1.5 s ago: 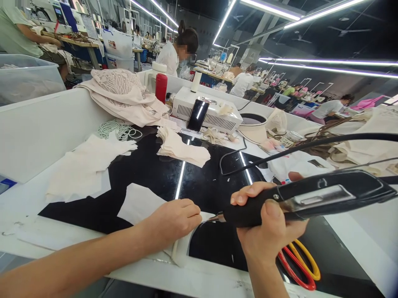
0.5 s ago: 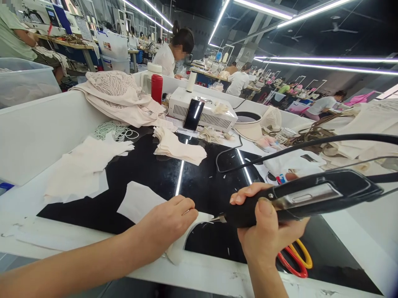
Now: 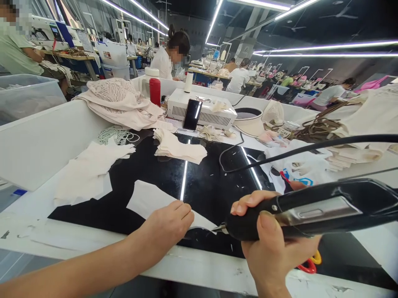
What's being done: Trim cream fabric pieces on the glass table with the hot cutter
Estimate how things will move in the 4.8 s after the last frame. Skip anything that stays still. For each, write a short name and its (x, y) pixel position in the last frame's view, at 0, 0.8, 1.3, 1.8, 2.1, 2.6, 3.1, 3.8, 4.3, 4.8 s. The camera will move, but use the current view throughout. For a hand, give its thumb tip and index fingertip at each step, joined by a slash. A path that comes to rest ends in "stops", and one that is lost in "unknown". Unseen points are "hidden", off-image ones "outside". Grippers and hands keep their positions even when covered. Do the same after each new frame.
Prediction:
black corded hot cutter: (311, 212) (304, 215) (283, 190) (270, 181) (275, 193) (266, 183) (256, 174) (259, 177) (267, 173) (303, 195)
cream fabric piece: (162, 203) (165, 205) (166, 204) (165, 203) (166, 203) (166, 203) (166, 203) (169, 205) (173, 211) (182, 209)
left hand: (170, 223)/(184, 229) (200, 268)/(203, 227) (197, 270)/(203, 227) (195, 270)/(202, 229) (193, 263)/(196, 227) (192, 265)/(194, 228) (193, 265)/(195, 229) (185, 236)/(185, 222) (154, 217)/(172, 218) (176, 221)/(174, 222)
right hand: (255, 203)/(290, 182) (258, 205)/(292, 184) (238, 188)/(269, 170) (229, 180)/(257, 162) (230, 189)/(262, 172) (227, 181)/(258, 163) (219, 174)/(248, 159) (220, 176)/(247, 158) (227, 174)/(258, 155) (254, 191)/(287, 171)

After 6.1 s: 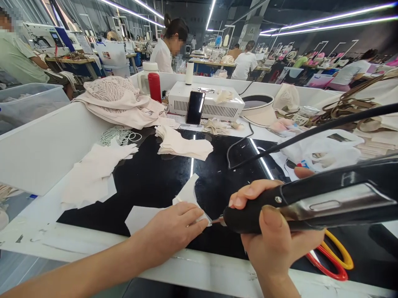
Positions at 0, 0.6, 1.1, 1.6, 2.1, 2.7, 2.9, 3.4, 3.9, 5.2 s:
black corded hot cutter: (317, 201) (301, 183) (296, 177) (287, 180) (288, 186) (289, 208) (288, 200) (285, 189) (282, 183) (275, 187)
cream fabric piece: (183, 203) (182, 201) (185, 199) (184, 202) (192, 210) (193, 216) (195, 218) (195, 219) (195, 219) (170, 232)
left hand: (196, 223)/(209, 222) (194, 226)/(208, 223) (194, 223)/(207, 222) (195, 234)/(202, 223) (193, 231)/(197, 219) (194, 243)/(196, 229) (193, 242)/(197, 229) (193, 243)/(198, 230) (192, 237)/(198, 224) (170, 205)/(190, 212)
right hand: (260, 199)/(297, 170) (250, 181)/(285, 159) (245, 178)/(280, 156) (237, 179)/(269, 156) (237, 185)/(271, 160) (241, 202)/(276, 173) (240, 194)/(275, 168) (235, 185)/(271, 162) (230, 183)/(266, 160) (227, 186)/(261, 162)

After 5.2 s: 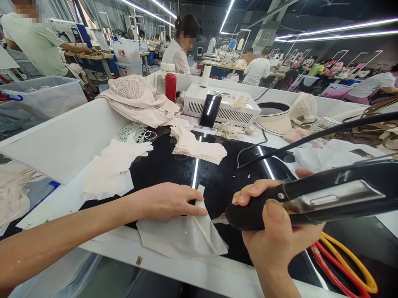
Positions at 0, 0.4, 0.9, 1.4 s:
black corded hot cutter: (317, 199) (317, 195) (299, 179) (286, 169)
right hand: (261, 193)/(296, 172) (260, 186)/(298, 166) (251, 177)/(286, 158) (243, 167)/(277, 153)

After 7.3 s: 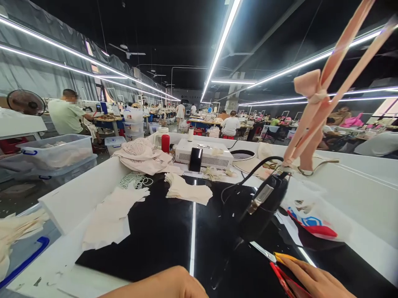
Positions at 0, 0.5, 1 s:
cream fabric piece: hidden (196, 287) (172, 250)

